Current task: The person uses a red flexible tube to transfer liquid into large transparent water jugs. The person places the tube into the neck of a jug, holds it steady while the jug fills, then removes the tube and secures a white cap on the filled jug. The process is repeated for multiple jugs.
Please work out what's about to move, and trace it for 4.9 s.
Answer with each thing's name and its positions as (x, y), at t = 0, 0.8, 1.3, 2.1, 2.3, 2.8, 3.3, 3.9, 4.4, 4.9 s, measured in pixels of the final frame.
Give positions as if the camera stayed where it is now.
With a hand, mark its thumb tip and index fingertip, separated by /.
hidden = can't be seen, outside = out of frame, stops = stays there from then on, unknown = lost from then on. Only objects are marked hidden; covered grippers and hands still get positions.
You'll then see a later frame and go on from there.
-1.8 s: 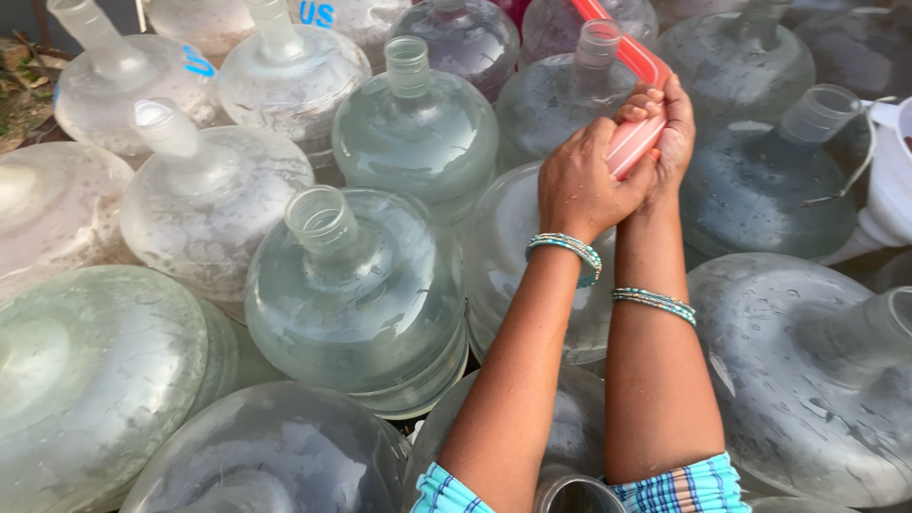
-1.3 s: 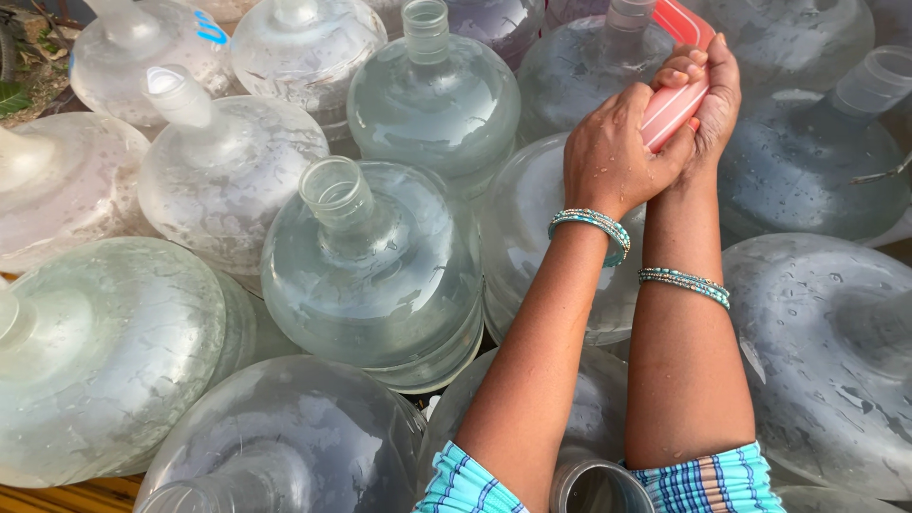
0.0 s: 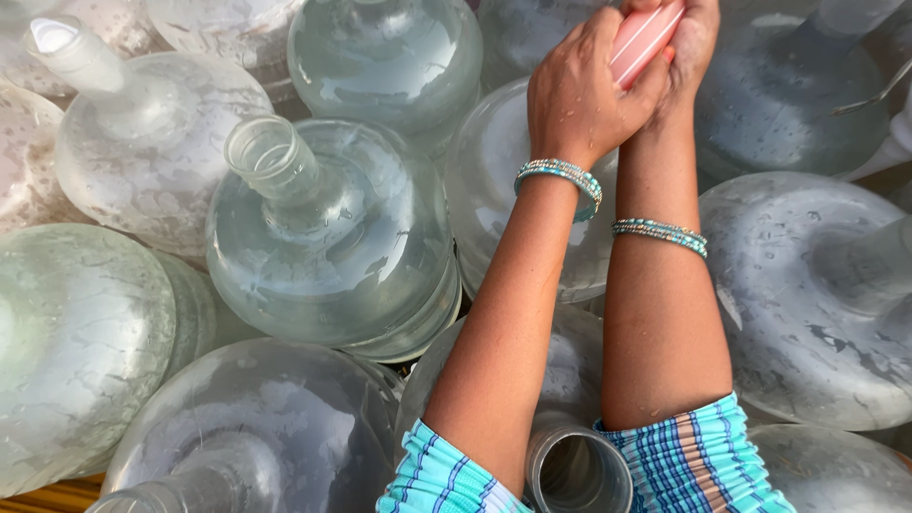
red flexible tube: (646, 40) (617, 38) (634, 35) (637, 36) (638, 34) (638, 31) (640, 31) outside outside outside
left hand: (664, 55)/(630, 30) (645, 57)/(599, 50) (656, 58)/(616, 43) (659, 58)/(619, 41) (658, 61)/(619, 44) (662, 61)/(619, 45) (661, 62)/(620, 45) (664, 60)/(623, 43) outside outside

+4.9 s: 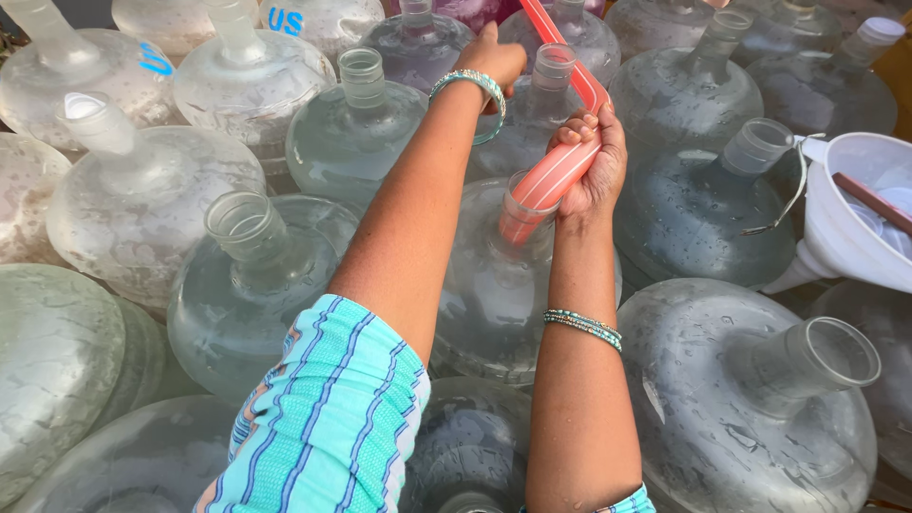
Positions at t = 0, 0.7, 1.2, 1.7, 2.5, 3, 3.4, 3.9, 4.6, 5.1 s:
red flexible tube: (590, 97) (553, 43) (588, 89) (590, 98) (589, 147) (591, 103) stops
left hand: (516, 65)/(487, 11) (668, 140)/(673, 65) (611, 142)/(563, 133) (602, 155)/(558, 145) (607, 154)/(569, 142) stops
right hand: (608, 107)/(602, 103) (618, 116)/(597, 94) (613, 105)/(602, 119) (611, 108)/(597, 123) (617, 105)/(607, 111) stops

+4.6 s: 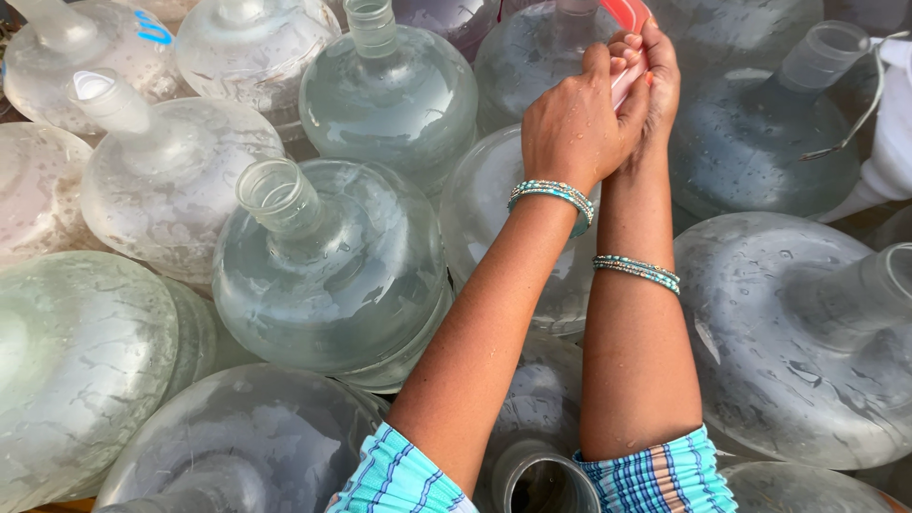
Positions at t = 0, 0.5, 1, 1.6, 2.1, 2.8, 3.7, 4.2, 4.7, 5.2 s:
red flexible tube: (630, 20) (627, 12) (625, 5) outside outside outside (641, 41) (631, 51) (623, 58) (621, 60)
left hand: (649, 76)/(603, 78) (647, 79)/(604, 78) (641, 77)/(598, 73) (618, 35)/(579, 1) (655, 26)/outside (627, 77)/(611, 43) (620, 85)/(604, 45) stops
right hand: (651, 24)/(639, 33) (653, 26)/(637, 31) (636, 14)/(628, 36) outside outside outside/(636, 23) (672, 2)/(648, 18) outside/(649, 19) stops

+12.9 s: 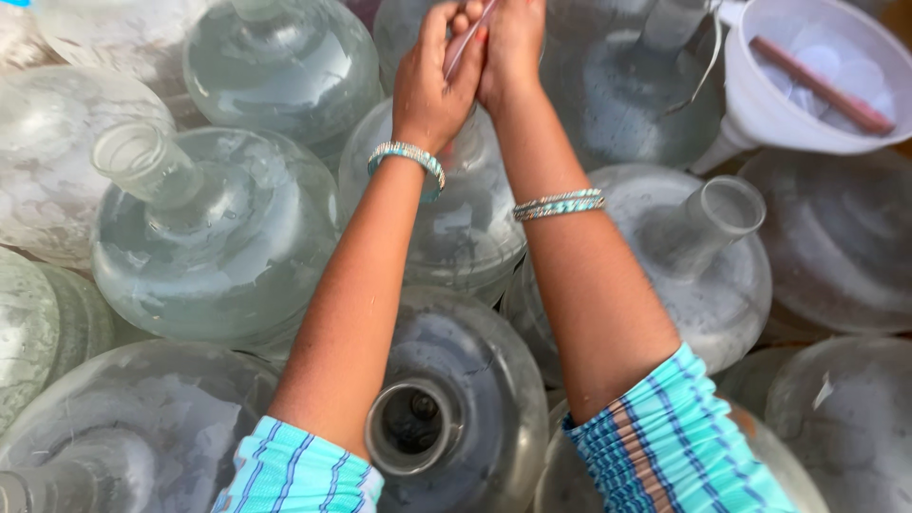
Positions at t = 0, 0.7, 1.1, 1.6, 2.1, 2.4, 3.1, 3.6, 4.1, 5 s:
red flexible tube: (467, 36) (462, 35) (473, 30) (476, 29) (474, 32) (475, 29) (467, 44) (478, 35) outside outside
left hand: (480, 34)/(463, 9) (471, 36)/(455, 13) (475, 43)/(462, 23) (475, 46)/(461, 17) (477, 46)/(463, 21) (476, 48)/(460, 20) (477, 47)/(461, 17) (482, 49)/(466, 18) outside (772, 31)/outside

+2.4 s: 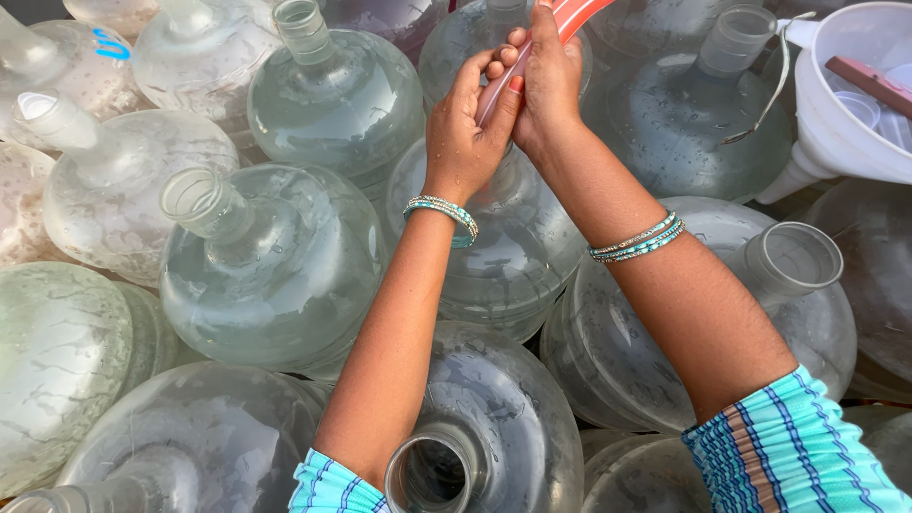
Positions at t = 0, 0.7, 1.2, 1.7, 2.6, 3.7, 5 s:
red flexible tube: (520, 60) (512, 74) (523, 65) outside outside (717, 39) (744, 72)
left hand: (518, 82)/(503, 54) (520, 81)/(504, 52) (524, 82)/(509, 52) (555, 13)/outside (856, 57)/(760, 1) (779, 199)/(704, 125) (494, 111)/(480, 107)
right hand: (546, 5)/(540, 26) (541, 7)/(534, 30) (552, 4)/(544, 26) outside outside (835, 113)/(854, 110) (517, 104)/(533, 105)

